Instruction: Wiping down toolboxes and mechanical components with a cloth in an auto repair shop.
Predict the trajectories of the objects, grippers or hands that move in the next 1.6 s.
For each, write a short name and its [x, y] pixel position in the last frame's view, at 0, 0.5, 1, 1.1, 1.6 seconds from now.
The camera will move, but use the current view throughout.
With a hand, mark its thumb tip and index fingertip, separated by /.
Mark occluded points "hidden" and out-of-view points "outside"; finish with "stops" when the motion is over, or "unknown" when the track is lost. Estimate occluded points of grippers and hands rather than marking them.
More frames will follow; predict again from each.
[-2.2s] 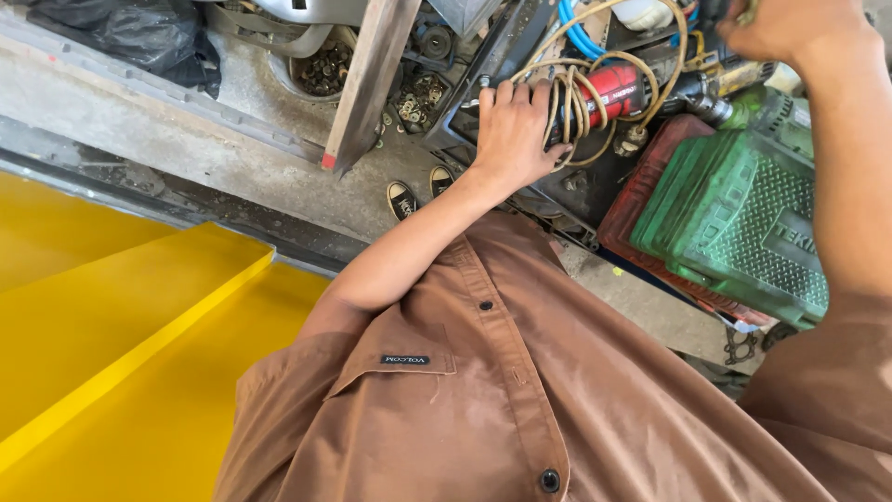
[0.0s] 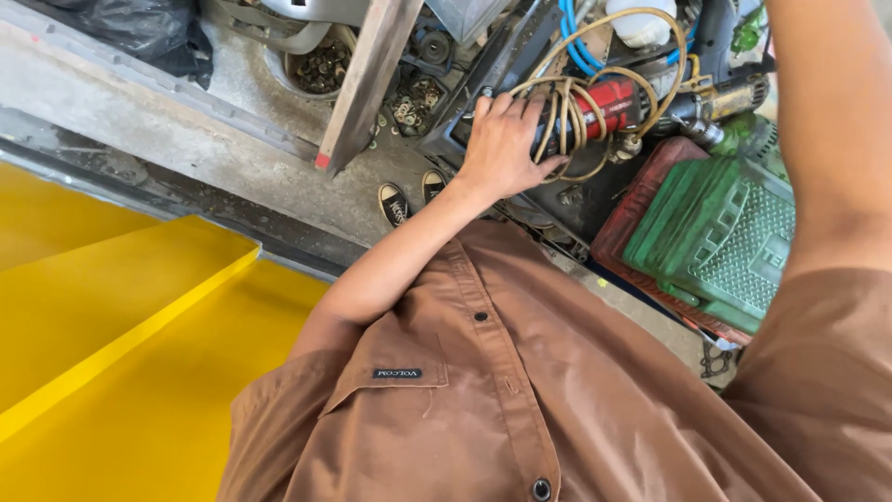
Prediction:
hex key set in yellow-green holder: hidden hidden [515, 3] [479, 42] [279, 145]
left hand: [561, 162]/[540, 93] [555, 162]/[536, 91] [466, 89]/[438, 27] [427, 94]/[405, 42] [269, 151]/[254, 131]

